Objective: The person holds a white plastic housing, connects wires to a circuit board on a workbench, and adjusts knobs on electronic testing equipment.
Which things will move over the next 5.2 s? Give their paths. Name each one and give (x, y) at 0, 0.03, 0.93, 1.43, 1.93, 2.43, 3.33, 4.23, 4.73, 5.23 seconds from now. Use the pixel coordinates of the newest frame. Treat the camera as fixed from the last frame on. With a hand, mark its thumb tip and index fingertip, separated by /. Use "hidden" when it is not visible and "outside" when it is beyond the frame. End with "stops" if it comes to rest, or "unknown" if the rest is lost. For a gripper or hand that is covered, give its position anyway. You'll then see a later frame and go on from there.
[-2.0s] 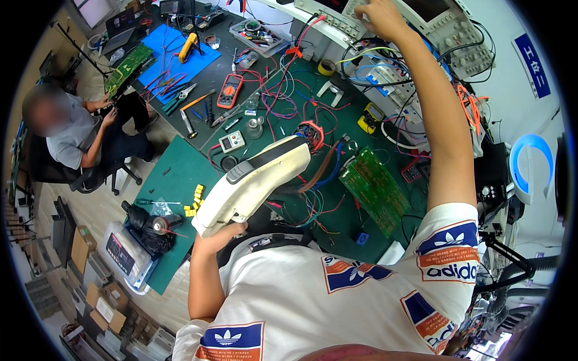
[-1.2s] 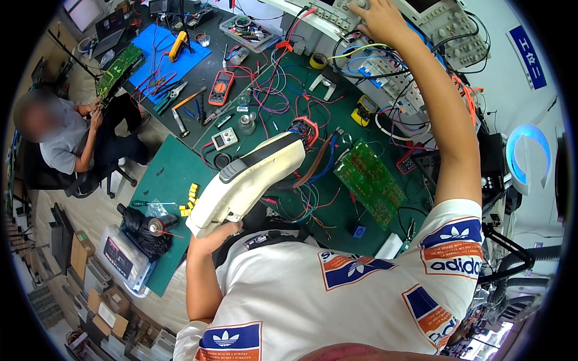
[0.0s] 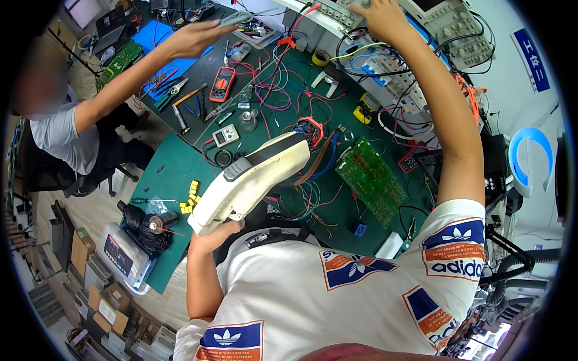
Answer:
right hand: (371, 18)/(357, 6) (371, 18)/(357, 6) (372, 31)/(357, 7) stops

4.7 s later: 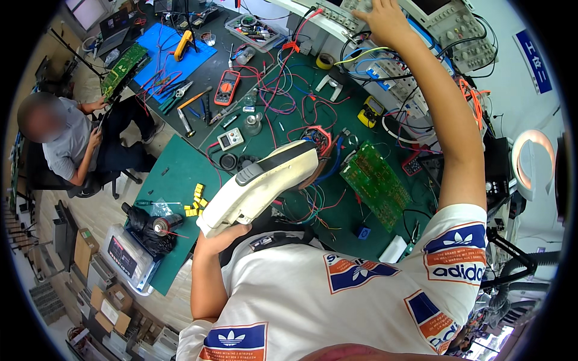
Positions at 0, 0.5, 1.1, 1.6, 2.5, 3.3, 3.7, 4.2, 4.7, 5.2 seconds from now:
right hand: (373, 34)/(360, 14) (374, 35)/(361, 14) (306, 7)/outside (304, 4)/outside (327, 37)/(349, 14) (332, 33)/(352, 18) (336, 36)/(356, 12) (336, 36)/(355, 14) (330, 35)/(351, 15) (301, 57)/(306, 40)

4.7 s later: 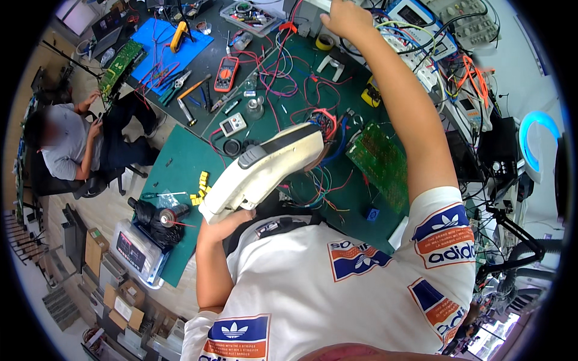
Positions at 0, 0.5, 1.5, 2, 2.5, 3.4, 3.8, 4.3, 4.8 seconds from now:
white plastic charging gun housing: (261, 168) (260, 168) (284, 159) (282, 160) (285, 160) (285, 163) (288, 164) (294, 165) (287, 166)
left hand: (252, 215)/(248, 187) (253, 214)/(248, 189) (273, 195)/(271, 181) (273, 196)/(274, 179) (273, 200)/(275, 187) (278, 202)/(275, 190) (284, 202)/(278, 194) (288, 205)/(283, 194) (281, 210)/(278, 193)
right hand: (327, 14)/outside (297, 35)/(302, 19) (284, 137)/(267, 164) (283, 136)/(262, 169) (283, 136)/(269, 172) (284, 141)/(268, 179) (287, 142)/(272, 177) (295, 139)/(276, 179) (280, 145)/(265, 183)

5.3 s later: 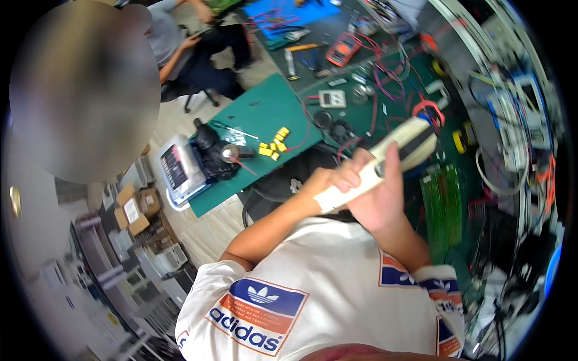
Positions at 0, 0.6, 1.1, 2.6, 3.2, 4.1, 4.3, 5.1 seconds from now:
white plastic charging gun housing: (379, 164) (343, 131) (308, 114) (314, 119) (346, 135) (351, 133) (354, 134) (348, 132)
bundle of thin multicolored wires: hidden (394, 193) (394, 193) (382, 193) stops
left hand: (352, 198)/(353, 184) (303, 175)/(298, 164) (296, 167)/(290, 158) (297, 166)/(289, 161) (338, 175)/(336, 152) (343, 169)/(338, 150) (342, 169)/(337, 150) (338, 168)/(332, 147)
right hand: (394, 143)/(364, 171) (312, 197)/(307, 148) (356, 193)/(362, 188) (366, 196)/(364, 197) (377, 175)/(360, 173) (427, 114)/(421, 112) unknown

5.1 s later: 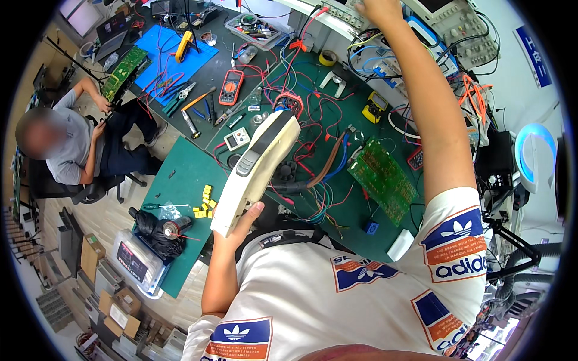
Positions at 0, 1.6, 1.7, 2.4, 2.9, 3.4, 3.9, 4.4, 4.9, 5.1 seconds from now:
white plastic charging gun housing: (256, 169) (288, 150) (295, 149) (320, 144) (316, 125) (303, 139) (304, 141) (299, 142) (279, 156) (278, 159)
left hand: (261, 205)/(248, 189) (288, 179)/(279, 166) (297, 179)/(289, 162) (317, 166)/(313, 151) (301, 141)/(294, 148) (293, 146)/(289, 154) (299, 149)/(292, 159) (298, 155)/(291, 161) (279, 172)/(271, 176) (278, 177)/(270, 180)
right hand: (363, 3)/outside (319, 169)/(317, 174) (335, 161)/(318, 164) (327, 119)/(316, 127) (297, 110)/(294, 114) (306, 214)/(308, 213) (306, 219)/(307, 209) (305, 219)/(307, 205) (294, 218)/(300, 213) (292, 218)/(298, 216)

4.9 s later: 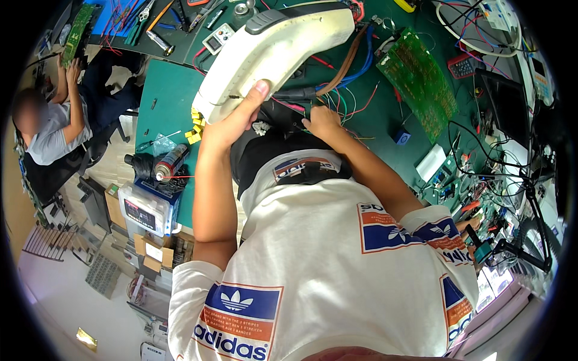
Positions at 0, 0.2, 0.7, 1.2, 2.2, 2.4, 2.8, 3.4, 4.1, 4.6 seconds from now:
white plastic charging gun housing: (266, 56) (264, 62) (251, 62) (251, 59) (258, 60) (255, 61) (251, 79) (250, 78) (248, 44) (264, 42)
bundle of thin multicolored wires: (332, 106) (333, 107) (333, 113) (350, 110) (345, 112) (342, 112) (336, 112) (337, 112) (320, 95) (325, 100)
left hand: (268, 82)/(261, 86) (266, 92)/(259, 93) (244, 99)/(239, 100) (235, 105)/(234, 104) (254, 98)/(247, 107) (252, 99)/(247, 103) (252, 100)/(245, 104) (254, 101)/(244, 102) (234, 77)/(234, 95) (242, 60)/(236, 82)
right hand: (307, 123)/(315, 116) (306, 122)/(314, 118) (319, 123)/(322, 125) (342, 104)/(347, 100) (345, 99)/(333, 99) (341, 101)/(329, 101) (337, 106)/(329, 104) (340, 104)/(331, 106) (313, 96)/(320, 88) (318, 126)/(336, 103)

